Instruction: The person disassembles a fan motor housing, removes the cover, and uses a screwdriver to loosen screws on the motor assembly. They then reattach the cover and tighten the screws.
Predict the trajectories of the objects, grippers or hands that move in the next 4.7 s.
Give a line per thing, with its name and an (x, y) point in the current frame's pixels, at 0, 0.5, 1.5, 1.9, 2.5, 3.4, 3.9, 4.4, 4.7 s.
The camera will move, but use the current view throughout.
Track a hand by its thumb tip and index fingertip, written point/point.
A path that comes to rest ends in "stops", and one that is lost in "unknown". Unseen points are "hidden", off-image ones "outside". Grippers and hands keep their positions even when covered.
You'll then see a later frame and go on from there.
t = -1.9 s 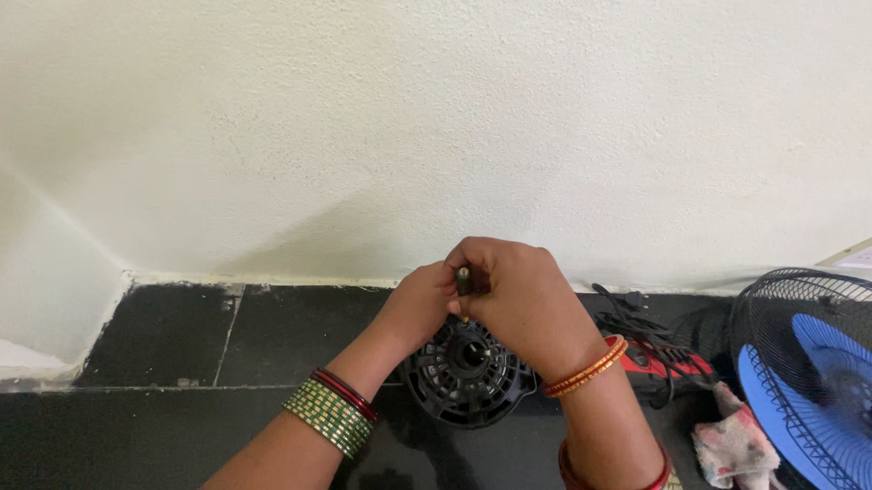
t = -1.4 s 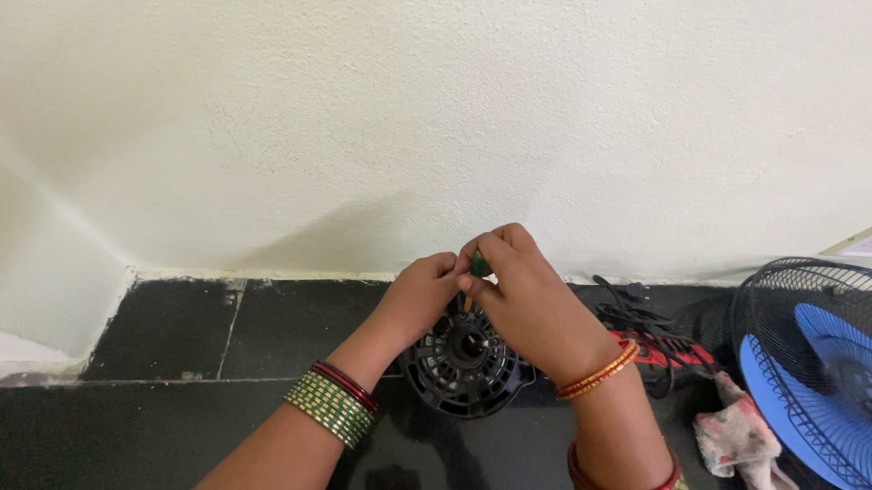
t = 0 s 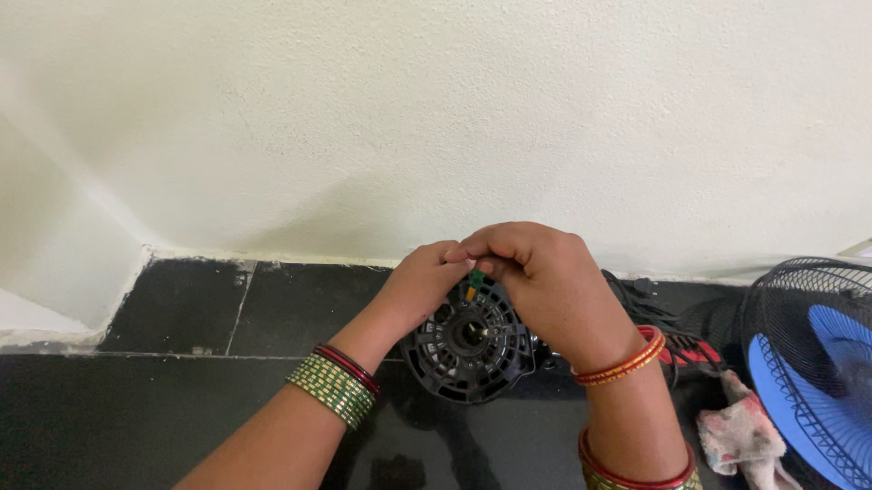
left hand: (470, 262)/(465, 277) (468, 258)/(465, 273) (471, 260)/(476, 256) (471, 256)/(467, 276) (467, 259)/(457, 281) (463, 265)/(462, 281) (469, 263)/(473, 264) stops
right hand: (478, 264)/(463, 251) (473, 260)/(466, 244) (466, 262)/(460, 246) (462, 272)/(465, 238) (480, 279)/(466, 268) (469, 271)/(454, 235) (469, 263)/(452, 245) (467, 256)/(455, 246) (473, 257)/(454, 249)

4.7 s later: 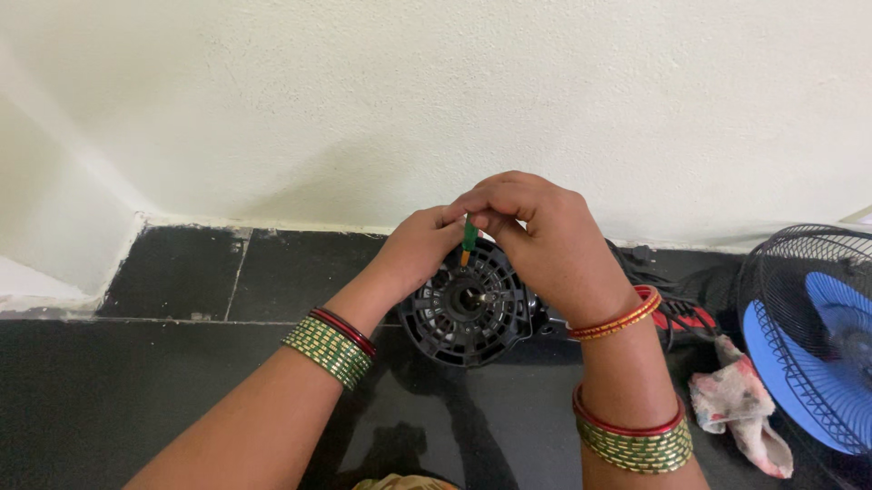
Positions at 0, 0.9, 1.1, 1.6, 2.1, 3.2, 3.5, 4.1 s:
left hand: (466, 226)/(471, 232) (470, 223)/(467, 232) (469, 225)/(465, 243) (465, 225)/(469, 233) (467, 229)/(453, 249) (468, 224)/(465, 245) stops
right hand: (474, 215)/(454, 207) (469, 225)/(461, 212) (470, 232)/(465, 211) (481, 223)/(459, 215) (462, 237)/(459, 221) (476, 230)/(458, 212) (488, 223)/(463, 190) (468, 233)/(464, 214)

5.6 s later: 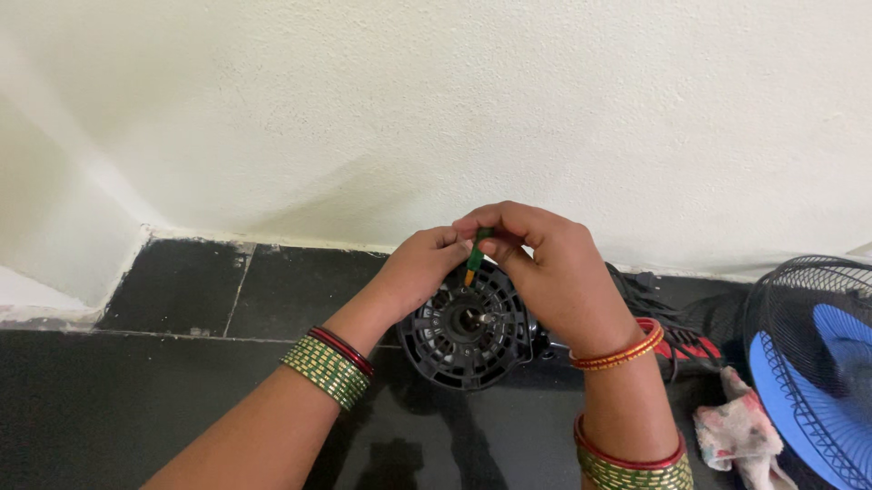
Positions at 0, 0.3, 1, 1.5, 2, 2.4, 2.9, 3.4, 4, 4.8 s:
green screwdriver with orange neck: (476, 256) (474, 256) (477, 272) (482, 275) (485, 261) (484, 252) (493, 252) (498, 259) (493, 256) (477, 265)
left hand: (469, 245)/(471, 251) (471, 245)/(472, 253) (470, 244)/(460, 267) (463, 239)/(457, 257) (463, 236)/(456, 259) (470, 244)/(463, 260) (472, 247)/(468, 263) (476, 246)/(469, 269) (475, 244)/(463, 270) (462, 249)/(451, 268)
right hand: (482, 242)/(465, 224) (478, 242)/(462, 230) (474, 266)/(464, 243) (495, 274)/(478, 248) (487, 266)/(492, 234) (484, 260)/(476, 237) (480, 260)/(458, 237) (494, 259)/(474, 228) (492, 253)/(481, 222) (488, 268)/(463, 241)

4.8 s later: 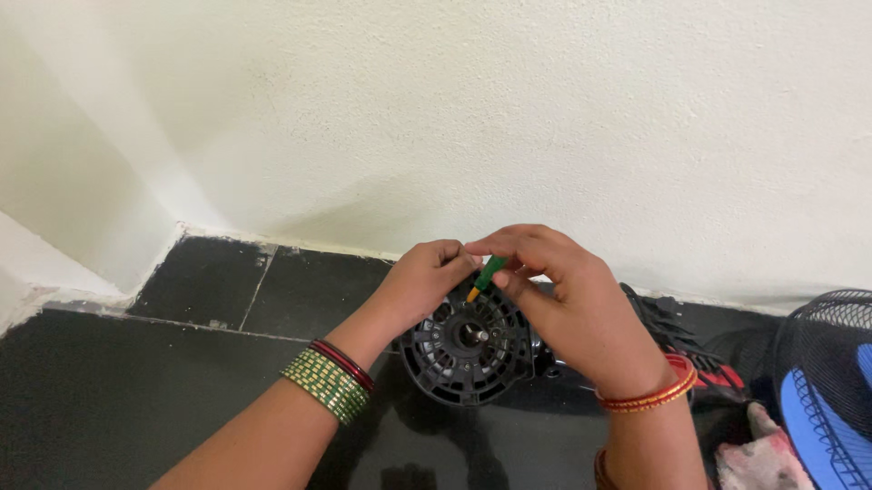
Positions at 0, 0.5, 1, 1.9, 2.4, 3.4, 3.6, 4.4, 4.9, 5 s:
green screwdriver with orange neck: (486, 275) (491, 273) (485, 278) (481, 273) (486, 259) stops
left hand: (477, 260)/(466, 278) (478, 258)/(474, 274) (483, 259)/(467, 279) (478, 249)/(470, 270) (477, 249)/(484, 252) (478, 249)/(472, 273) (479, 249)/(474, 274) (482, 249)/(472, 276) (484, 246)/(485, 265) (482, 250)/(478, 275)
right hand: (498, 278)/(473, 250) (504, 273)/(490, 235) (479, 281)/(478, 256) (479, 272)/(466, 252) (501, 251)/(470, 238) (504, 250)/(479, 222) (484, 262)/(476, 221) (490, 258)/(482, 224) (499, 248)/(480, 232) (502, 250)/(479, 221)

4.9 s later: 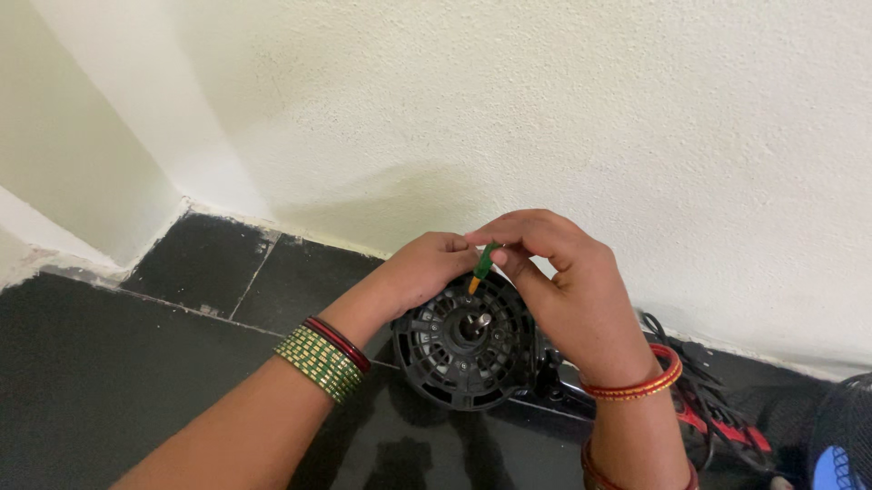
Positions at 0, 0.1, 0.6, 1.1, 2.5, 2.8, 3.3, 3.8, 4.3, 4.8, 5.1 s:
green screwdriver with orange neck: (484, 264) (486, 262) (483, 262) (479, 271) (525, 307) (518, 313) (515, 314) (512, 311) (506, 297) (502, 288) (504, 286)
left hand: (485, 254)/(484, 273) (483, 258)/(476, 282) (483, 258)/(477, 280) (482, 260)/(483, 279) (484, 261)/(469, 283) (487, 264)/(469, 286) (485, 264)/(470, 283) stops
right hand: (495, 254)/(476, 235) (498, 256)/(477, 224) (475, 263)/(476, 230) (491, 252)/(474, 241) (534, 299)/(534, 274) (525, 307)/(529, 281) (523, 306)/(527, 285) (520, 305)/(513, 286) (517, 293)/(492, 270) (505, 272)/(493, 244) (519, 271)/(495, 252)

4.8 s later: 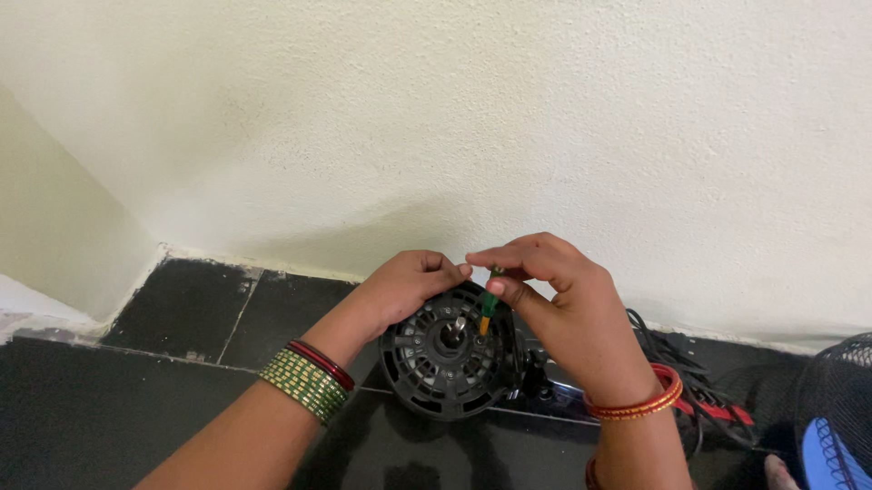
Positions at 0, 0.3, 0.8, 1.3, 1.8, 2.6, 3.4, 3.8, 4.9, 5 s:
green screwdriver with orange neck: (489, 301) (491, 299) (495, 305) (489, 308) (484, 307) (486, 300) (494, 298) (493, 300) (502, 309) (503, 314)
right hand: (490, 285)/(476, 259) (503, 283)/(478, 266) (502, 283)/(487, 271) (478, 305)/(476, 276) (492, 289)/(475, 274) (493, 283)/(478, 266) (505, 283)/(499, 266) (484, 286)/(490, 273) (514, 304)/(517, 296) (519, 307)/(512, 295)

